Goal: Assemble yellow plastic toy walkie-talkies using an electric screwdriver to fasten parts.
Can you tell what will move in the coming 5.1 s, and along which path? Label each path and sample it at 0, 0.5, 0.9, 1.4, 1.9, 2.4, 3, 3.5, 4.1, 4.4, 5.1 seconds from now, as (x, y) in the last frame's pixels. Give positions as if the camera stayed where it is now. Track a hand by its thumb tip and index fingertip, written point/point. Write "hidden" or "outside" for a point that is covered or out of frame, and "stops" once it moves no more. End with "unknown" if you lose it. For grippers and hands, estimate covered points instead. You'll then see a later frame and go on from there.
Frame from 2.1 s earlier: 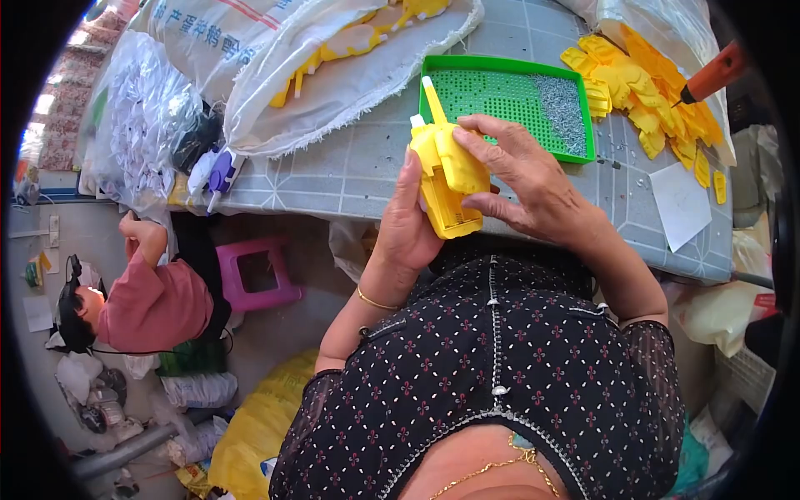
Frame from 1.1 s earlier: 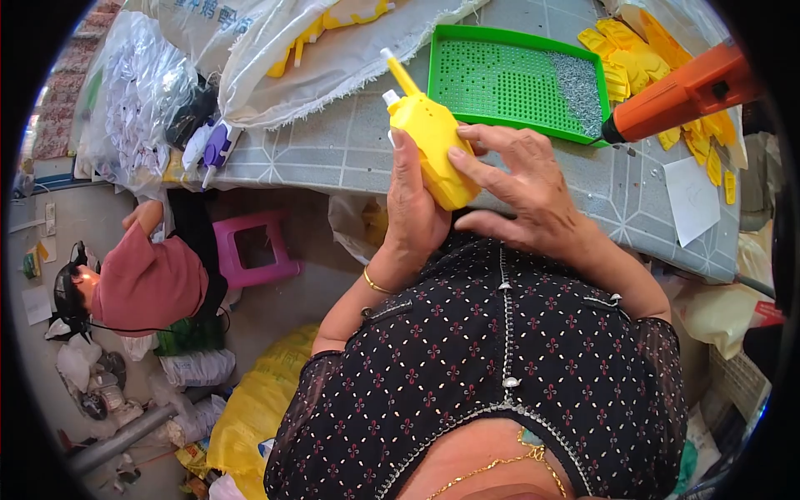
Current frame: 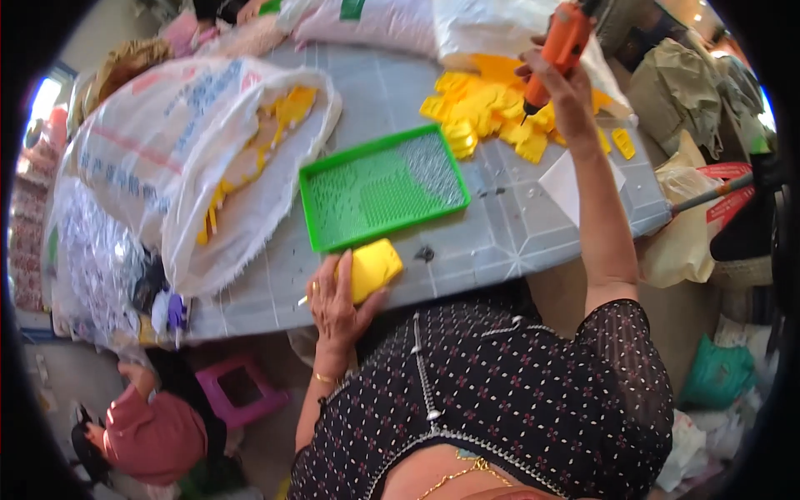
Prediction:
orange electric screwdriver: (559, 50) (427, 107) (406, 97) (386, 111) (383, 115) (379, 180) (365, 212) (369, 207) (379, 227) (507, 101) (540, 116)
yellow toy walkie-talkie: (362, 272) (364, 276) (369, 276) (370, 276) (371, 276) (371, 272) (370, 273) (370, 272) (363, 276) (294, 356) hidden
yellow battery cover: (378, 265) (378, 266) (381, 266) (382, 266) (383, 266) (383, 260) (382, 262) (381, 261) (376, 265) (298, 344) hidden
right hand: (532, 54)/(531, 40) (403, 124)/(410, 119) (373, 111)/(387, 104) (373, 117)/(387, 104) (369, 122)/(386, 104) (409, 151)/(384, 151) (395, 197)/(382, 190) (390, 201)/(387, 197) (369, 249)/(367, 227) (488, 98)/(478, 92) (259, 176)/(253, 151)

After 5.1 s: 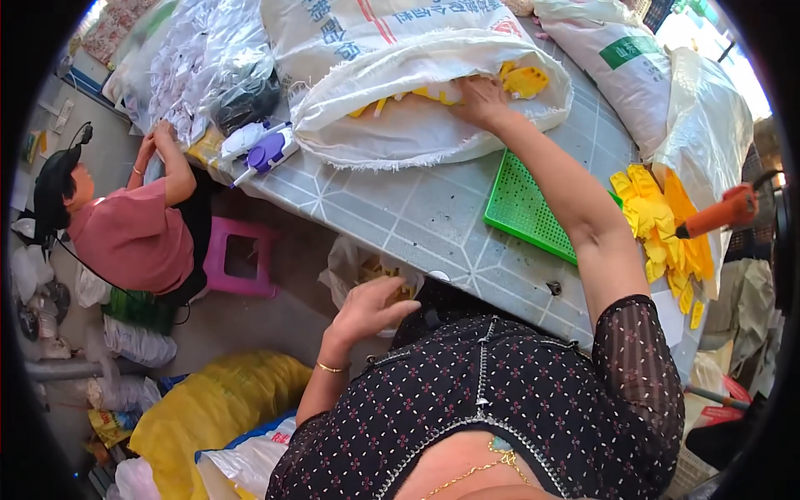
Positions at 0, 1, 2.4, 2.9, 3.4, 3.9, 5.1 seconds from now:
orange electric screwdriver: (722, 212) (722, 212) (722, 212) (722, 212) (722, 212) (722, 212) (692, 253)
yellow toy walkie-talkie: hidden (436, 262) (518, 262) (514, 272) (508, 261) (515, 273) (516, 275)
yellow battery cover: hidden hidden (545, 301) (520, 294) (516, 279) (528, 281) (532, 276)
left hand: (414, 307)/(401, 284) (431, 273)/(455, 247) (503, 252)/(523, 238) (497, 264)/(508, 238) (505, 276)/(498, 234) (505, 298)/(518, 260) (514, 297)/(524, 263)
right hand: (451, 104)/(460, 80) (555, 334)/(557, 323) (545, 332)/(564, 283) (523, 327)/(530, 285) (519, 312)/(531, 266) (555, 298)/(564, 276) (678, 280)/(683, 209)

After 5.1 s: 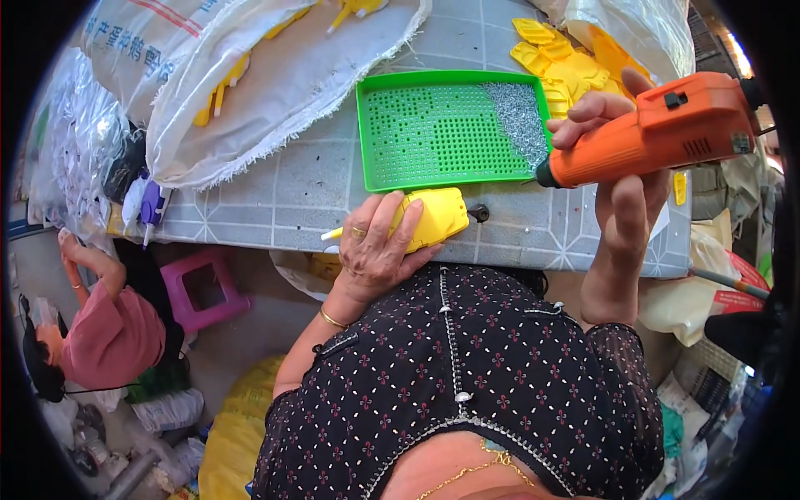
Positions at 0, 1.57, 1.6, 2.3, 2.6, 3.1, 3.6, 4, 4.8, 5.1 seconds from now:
orange electric screwdriver: (650, 131) (574, 46) (570, 43) (558, 45) (554, 44) (608, 120) (610, 153) (606, 147) (597, 179) (653, 134)
right hand: (636, 191)/(615, 66) (492, 58)/(494, 48) (489, 51)/(492, 45) (471, 46)/(474, 49) (471, 45)/(474, 49) (618, 134)/(538, 80) (591, 194)/(532, 139) (570, 183)/(521, 135) (524, 204)/(505, 168) (628, 134)/(600, 94)

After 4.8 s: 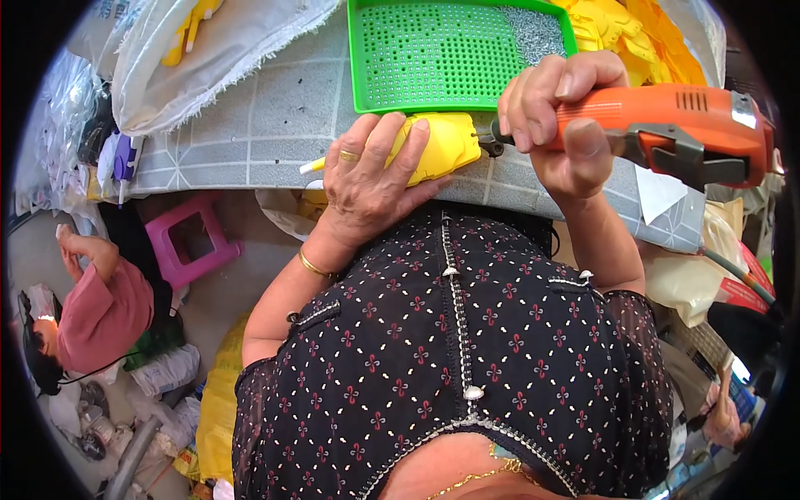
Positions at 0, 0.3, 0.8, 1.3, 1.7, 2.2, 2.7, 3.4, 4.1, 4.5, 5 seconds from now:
orange electric screwdriver: (644, 127) (703, 98) (674, 44) stops
yellow toy walkie-talkie: (425, 146) (418, 144) (266, 238) hidden hidden hidden hidden hidden hidden hidden hidden
yellow toy walkie-talkie: hidden hidden outside outside (272, 122) (394, 125) (455, 139) (430, 187) (443, 205) (453, 200) (454, 178)
yellow battery cover: hidden hidden (691, 145) (691, 145) (691, 145) (690, 138) (656, 194) (459, 181) (460, 226) (466, 227) (468, 203)
left hand: (441, 176)/(426, 125) (432, 169)/(421, 122) (276, 241)/(259, 239) (302, 219)/(297, 199) (331, 125)/(245, 81) (359, 134)/(372, 69) (410, 123)/(442, 98) (413, 159)/(435, 110) (422, 177)/(440, 120) (420, 180)/(437, 119) (435, 184)/(426, 101)
right hand: (588, 130)/(555, 83) (703, 83)/(668, 31) unknown

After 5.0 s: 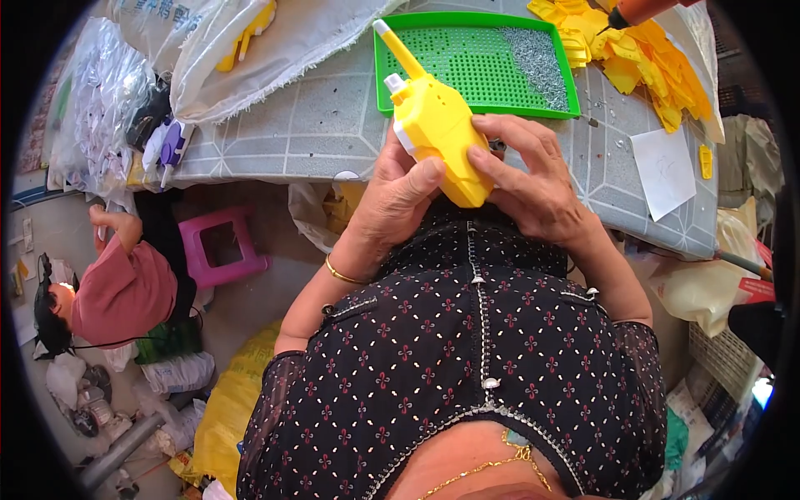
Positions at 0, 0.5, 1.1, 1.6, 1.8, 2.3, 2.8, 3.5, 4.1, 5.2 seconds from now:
orange electric screwdriver: (644, 10) (644, 10) (644, 10) (684, 9) (655, 4) outside outside outside outside (574, 55)
yellow toy walkie-talkie: (440, 135) (438, 132) (450, 142) (444, 153) (449, 147) (450, 154) (454, 154) (452, 153) (455, 151) hidden
yellow battery cover: (455, 159) (463, 137) (482, 136) (481, 148) (481, 137) (468, 133) (465, 126) (462, 121) (463, 123) hidden
left hand: (435, 157)/(433, 102) (423, 186)/(415, 170) (466, 172)/(455, 119) (456, 175)/(445, 128) (464, 171)/(452, 122) (471, 183)/(458, 128) (472, 179)/(459, 127) stops
right hand: (486, 190)/(465, 151) (479, 178)/(469, 122) (492, 164)/(488, 129) (655, 11)/(664, 3) outside outside outside outside outside (575, 76)/(569, 67)

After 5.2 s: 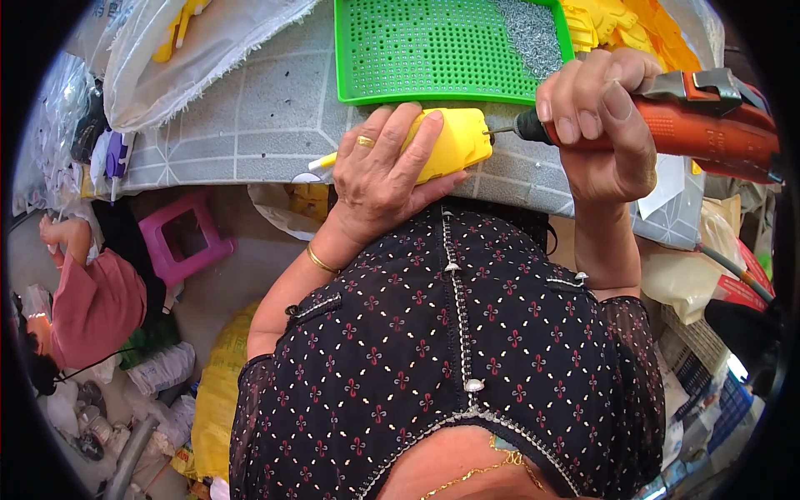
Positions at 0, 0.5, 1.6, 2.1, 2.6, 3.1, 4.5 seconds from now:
orange electric screwdriver: (669, 125) (678, 118) (715, 59) stops
yellow toy walkie-talkie: hidden hidden outside outside (321, 194) (366, 116) (381, 143)
yellow battery cover: (697, 157) (697, 157) (697, 157) (697, 157) (697, 157) (698, 164) (400, 181)
right hand: (618, 102)/(614, 88) (566, 84)/(582, 101) outside outside (535, 229)/(517, 182) (681, 144)/(689, 138) (435, 205)/(400, 146)

